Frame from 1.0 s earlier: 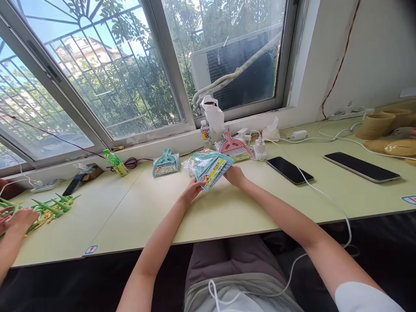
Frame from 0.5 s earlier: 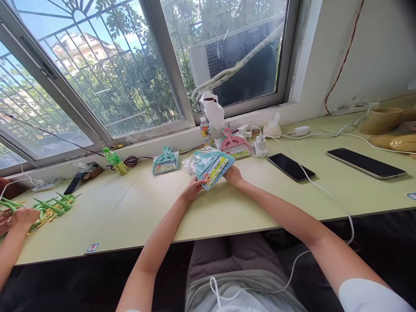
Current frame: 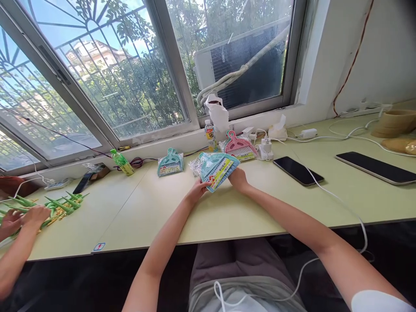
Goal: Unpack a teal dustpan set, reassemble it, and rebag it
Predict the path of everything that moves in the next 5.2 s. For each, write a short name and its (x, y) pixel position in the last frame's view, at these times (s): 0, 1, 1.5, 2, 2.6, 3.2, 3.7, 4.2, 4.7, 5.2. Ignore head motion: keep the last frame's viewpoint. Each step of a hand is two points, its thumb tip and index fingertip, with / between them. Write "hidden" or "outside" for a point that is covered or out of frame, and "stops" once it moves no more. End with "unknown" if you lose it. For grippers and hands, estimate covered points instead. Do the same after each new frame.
left hand: (212, 183)/(212, 176) (208, 180)/(207, 172) (212, 182)/(210, 174) (212, 182)/(211, 174) (210, 180)/(206, 169) (213, 182)/(211, 172) (211, 180)/(212, 173) (205, 173)/(208, 169) (207, 180)/(216, 178) (202, 171)/(206, 166)
right hand: (230, 172)/(228, 174) (228, 164)/(229, 166) (237, 164)/(235, 161) (237, 160)/(235, 163) (218, 172)/(220, 171) (223, 168)/(225, 164) (222, 171)/(224, 166) (221, 172)/(224, 168) (221, 171)/(223, 166) (221, 171)/(223, 165)

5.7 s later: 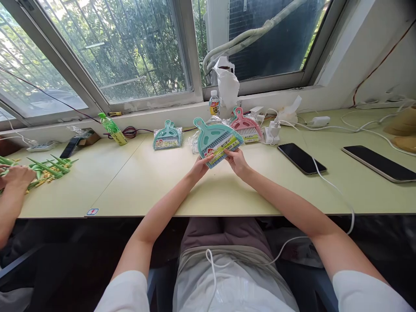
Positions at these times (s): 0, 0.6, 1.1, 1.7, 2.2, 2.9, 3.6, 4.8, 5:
teal dustpan and brush set in clear bag: (218, 141) (223, 139) (218, 142) (216, 142) (206, 148) (211, 149) (216, 152) (227, 139) (253, 135)
left hand: (215, 155)/(216, 149) (205, 149)/(209, 143) (214, 157)/(217, 151) (212, 157)/(215, 153) (197, 155)/(200, 151) (204, 159)/(207, 156) (207, 153)/(212, 157) (216, 153)/(215, 151) (239, 150)/(241, 148)
right hand: (224, 148)/(226, 142) (227, 147)/(230, 139) (225, 149)/(225, 143) (223, 150)/(224, 145) (228, 150)/(228, 140) (226, 149)/(225, 147) (227, 151)/(227, 146) (239, 150)/(239, 137) (269, 147)/(269, 139)

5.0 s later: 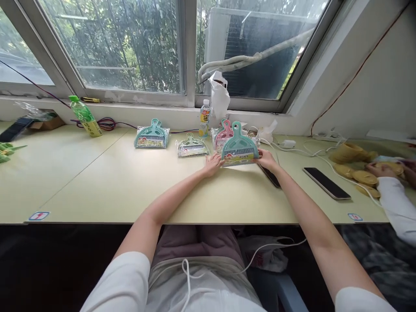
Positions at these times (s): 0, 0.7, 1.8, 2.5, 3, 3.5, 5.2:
teal dustpan and brush set in clear bag: (239, 148) (230, 141) (231, 145) stops
clear lemon drink bottle: (205, 119) (205, 119) (205, 119) (199, 120) (195, 131) (225, 183) (243, 246)
white bottle cap: (206, 102) (206, 102) (206, 102) (202, 105) (207, 117) (248, 165) (330, 223)
left hand: (224, 160)/(226, 159) (214, 147)/(216, 145) (200, 156)/(207, 157) (192, 155)/(197, 159) (207, 161)/(189, 140) (222, 200)/(216, 173) (235, 247)/(234, 207)

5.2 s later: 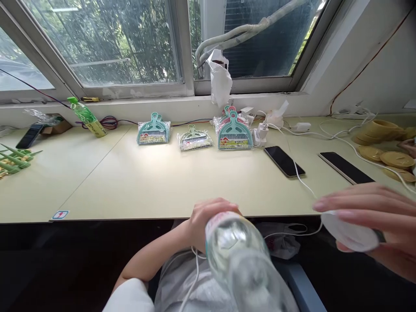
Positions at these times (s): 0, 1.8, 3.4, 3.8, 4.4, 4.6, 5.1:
clear lemon drink bottle: (242, 256) hidden (249, 259) (245, 257) (237, 172) (226, 163) (222, 168)
white bottle cap: (350, 231) (329, 220) hidden hidden (254, 157) (249, 136) (223, 141)
left hand: (236, 247)/(235, 206) (252, 168)/(265, 119) (233, 182)/(240, 157) (241, 212)/(238, 183) (241, 189)/(230, 161) (234, 184)/(221, 157) (233, 182)/(221, 162)
right hand: (327, 222)/(316, 212) (313, 212)/(314, 203) unknown

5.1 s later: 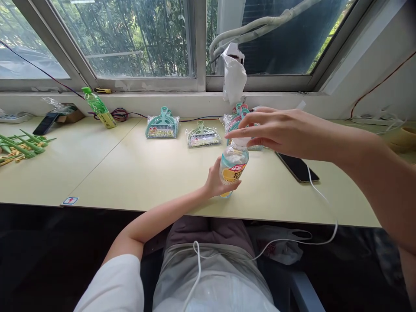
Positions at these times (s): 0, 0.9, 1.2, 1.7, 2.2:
white bottle cap: (241, 139) (238, 136) (239, 130) (236, 136) (235, 137)
right hand: (248, 143)/(227, 138) (239, 141)/(225, 134) (241, 137)/(227, 132) (227, 144)/(232, 136) (224, 138)/(242, 138)

